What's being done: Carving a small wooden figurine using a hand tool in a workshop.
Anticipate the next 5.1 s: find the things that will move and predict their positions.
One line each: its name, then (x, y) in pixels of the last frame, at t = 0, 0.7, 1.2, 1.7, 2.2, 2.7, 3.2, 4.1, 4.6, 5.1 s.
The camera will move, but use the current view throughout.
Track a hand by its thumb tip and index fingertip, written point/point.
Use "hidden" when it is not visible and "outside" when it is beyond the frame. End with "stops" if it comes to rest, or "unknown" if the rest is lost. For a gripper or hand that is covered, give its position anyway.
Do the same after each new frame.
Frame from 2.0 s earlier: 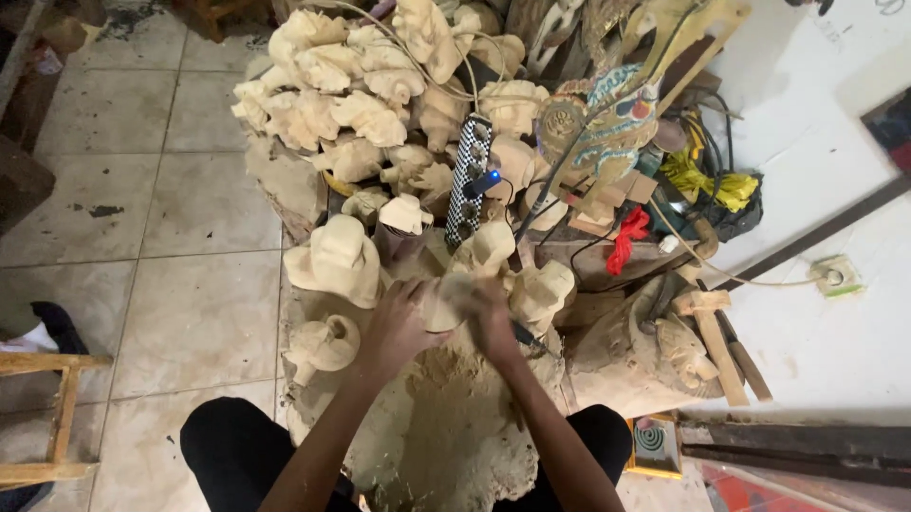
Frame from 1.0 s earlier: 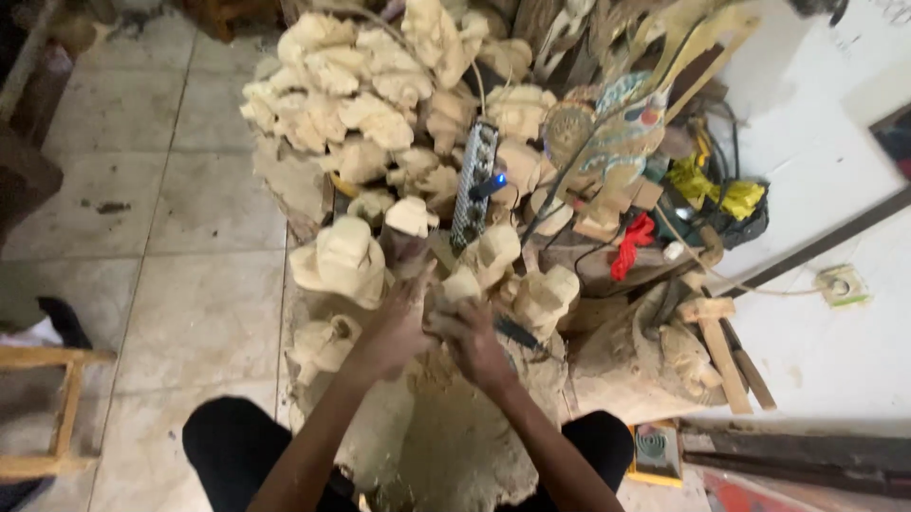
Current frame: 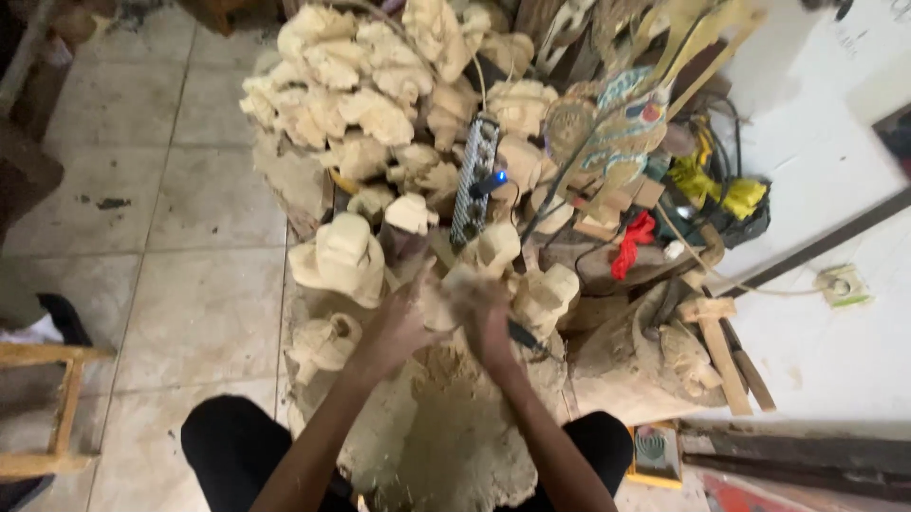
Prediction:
pale wooden puppet head blank: (443, 302) (448, 293) (448, 297) (447, 301) (444, 298) (441, 293) (433, 296) (437, 339) (423, 331) (436, 316)
small blue-grey sandpaper pad: (461, 292) (453, 299) (454, 300) (476, 292) (477, 288) (467, 319) (473, 343) stops
black corded rotary carving tool: (522, 336) (522, 336) (522, 336) (522, 336) (522, 336) (522, 336) (495, 316) (489, 311) (491, 314) (495, 306)
left hand: (448, 335)/(433, 255) (452, 342)/(433, 255) (448, 343)/(430, 257) (456, 347)/(428, 252) (453, 342)/(434, 255) (449, 330)/(432, 252) (436, 321)/(413, 255) (442, 345)/(434, 299) (437, 386)/(467, 364) (445, 338)/(447, 293)
right hand: (447, 300)/(447, 294) (450, 303)/(449, 304) (460, 297)/(457, 299) (468, 300)/(468, 299) (471, 300)/(465, 296) (469, 331)/(456, 328) (492, 334)/(493, 312) (488, 331)/(493, 315) (503, 346)/(498, 303) (501, 354)/(498, 294)

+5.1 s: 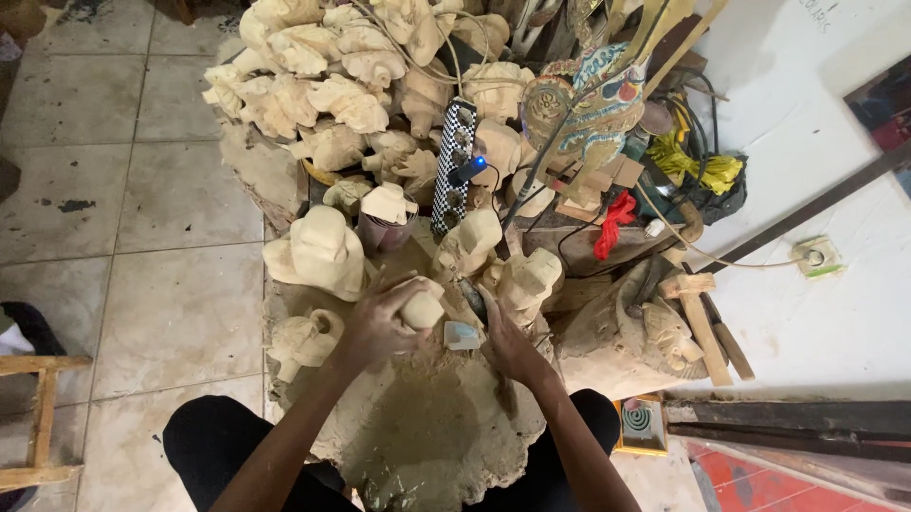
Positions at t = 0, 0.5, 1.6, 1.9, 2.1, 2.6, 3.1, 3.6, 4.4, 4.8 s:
pale wooden puppet head blank: (419, 310) (413, 294) (413, 294) (411, 292) (413, 293) (422, 294) (424, 299) (428, 296) stops
black corded rotary carving tool: (474, 302) (468, 297) (465, 298) (463, 301) (462, 305) (464, 298) (469, 299) (463, 296) (465, 294) (456, 294)
left hand: (429, 332)/(429, 287) (423, 299)/(410, 264) (432, 296)/(406, 259) (430, 298)/(406, 259) (430, 300)/(413, 260) (445, 306)/(420, 270) (438, 316)/(436, 281) (449, 298)/(427, 273) stops
right hand: (487, 345)/(481, 284) (483, 343)/(478, 288) (475, 339)/(475, 287) (457, 321)/(462, 289) (455, 321)/(462, 295) (461, 304)/(459, 281) (457, 312)/(466, 292) (455, 300)/(458, 283) stops

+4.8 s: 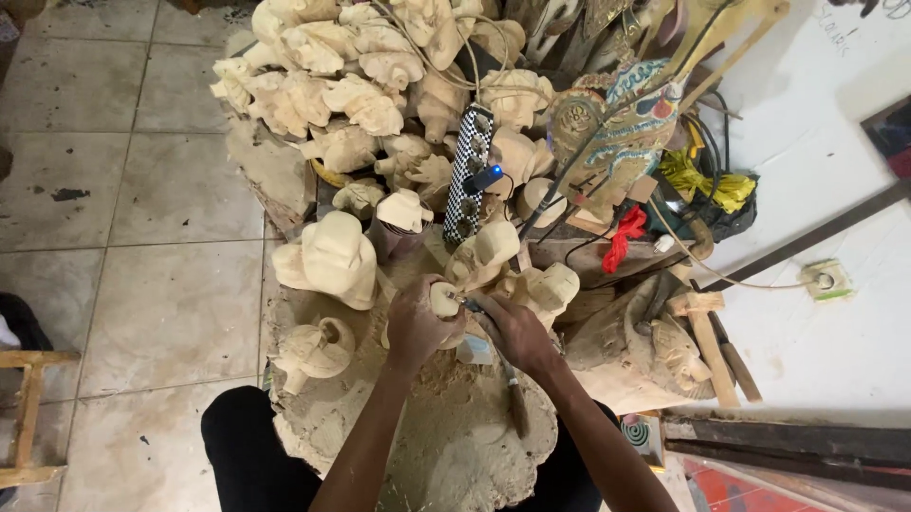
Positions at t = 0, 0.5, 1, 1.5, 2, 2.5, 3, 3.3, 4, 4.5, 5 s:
left hand: (460, 307)/(442, 278) (461, 307)/(442, 277) (464, 320)/(442, 281) (465, 318)/(441, 282) (462, 318)/(441, 282) (463, 320)/(440, 284) (459, 321)/(440, 282) (459, 323)/(441, 284) (458, 328)/(446, 287) (456, 330)/(447, 289) (454, 319)/(439, 275)
right hand: (474, 313)/(470, 294) (473, 305)/(470, 287) (472, 298)/(471, 290) (467, 301)/(467, 298) (463, 300)/(476, 309) (465, 299)/(467, 304) (469, 309)/(464, 315) (471, 311)/(465, 318) (472, 307)/(464, 312) (472, 315)/(464, 318) (474, 308)/(464, 307)

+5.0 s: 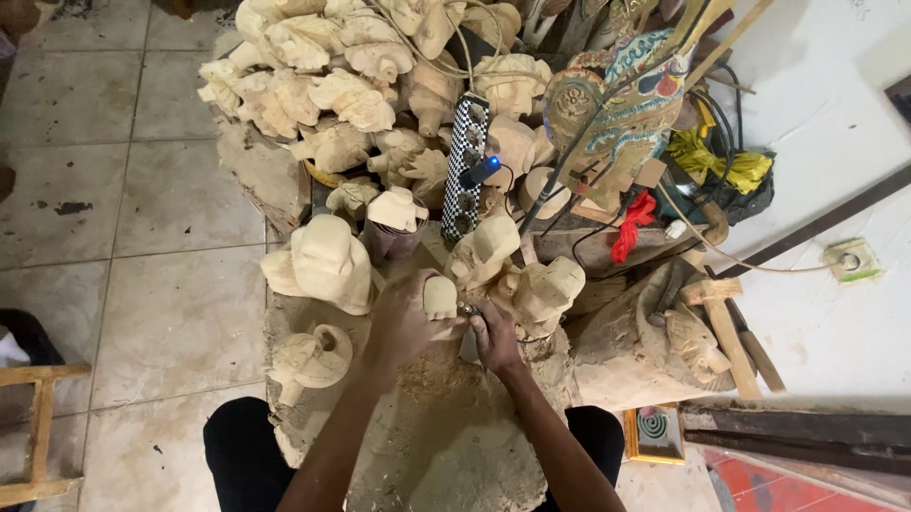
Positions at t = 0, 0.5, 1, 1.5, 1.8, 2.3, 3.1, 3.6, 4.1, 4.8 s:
black corded rotary carving tool: (477, 314) (478, 309) (468, 312) (462, 306) (462, 313) (463, 306) (455, 303) (450, 293) (450, 292) (467, 301)
left hand: (453, 324)/(435, 279) (450, 312)/(432, 272) (448, 304)/(420, 271) (452, 303)/(416, 272) (449, 303)/(416, 272) (449, 308)/(416, 273) (446, 302)/(414, 270) (447, 307)/(415, 272) (447, 303)/(413, 271) (441, 317)/(421, 270)
right hand: (473, 312)/(464, 310) (471, 305)/(466, 298) (461, 309)/(458, 305) (455, 311)/(451, 308) (454, 311)/(451, 309) (460, 307)/(457, 306) (445, 304)/(447, 308) (443, 288)/(446, 294) (442, 288)/(449, 293) (458, 309)/(458, 298)

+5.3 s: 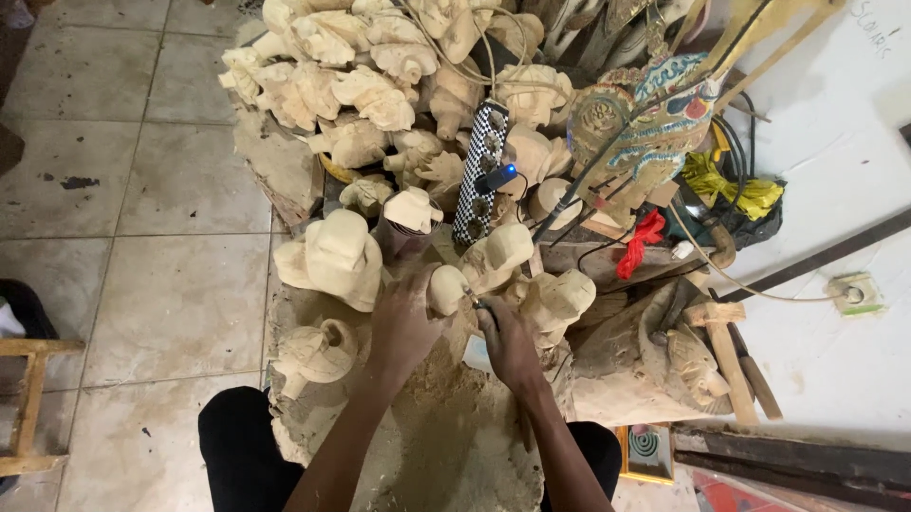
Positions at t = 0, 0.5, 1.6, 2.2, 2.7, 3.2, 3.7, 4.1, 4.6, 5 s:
left hand: (454, 315)/(438, 266) (452, 307)/(438, 262) (457, 308)/(444, 262) (460, 312)/(450, 266) (462, 307)/(452, 262) (465, 315)/(434, 249) (473, 314)/(453, 277) (474, 308)/(444, 266) (473, 315)/(449, 268) (472, 315)/(451, 270)
right hand: (475, 311)/(472, 314) (475, 309)/(472, 309) (483, 303)/(476, 313) (489, 294)/(484, 300) (487, 301)/(481, 301) (487, 304)/(487, 296) (477, 312)/(479, 303) (482, 311)/(485, 305) (477, 308)/(478, 303) (473, 309)/(475, 304)

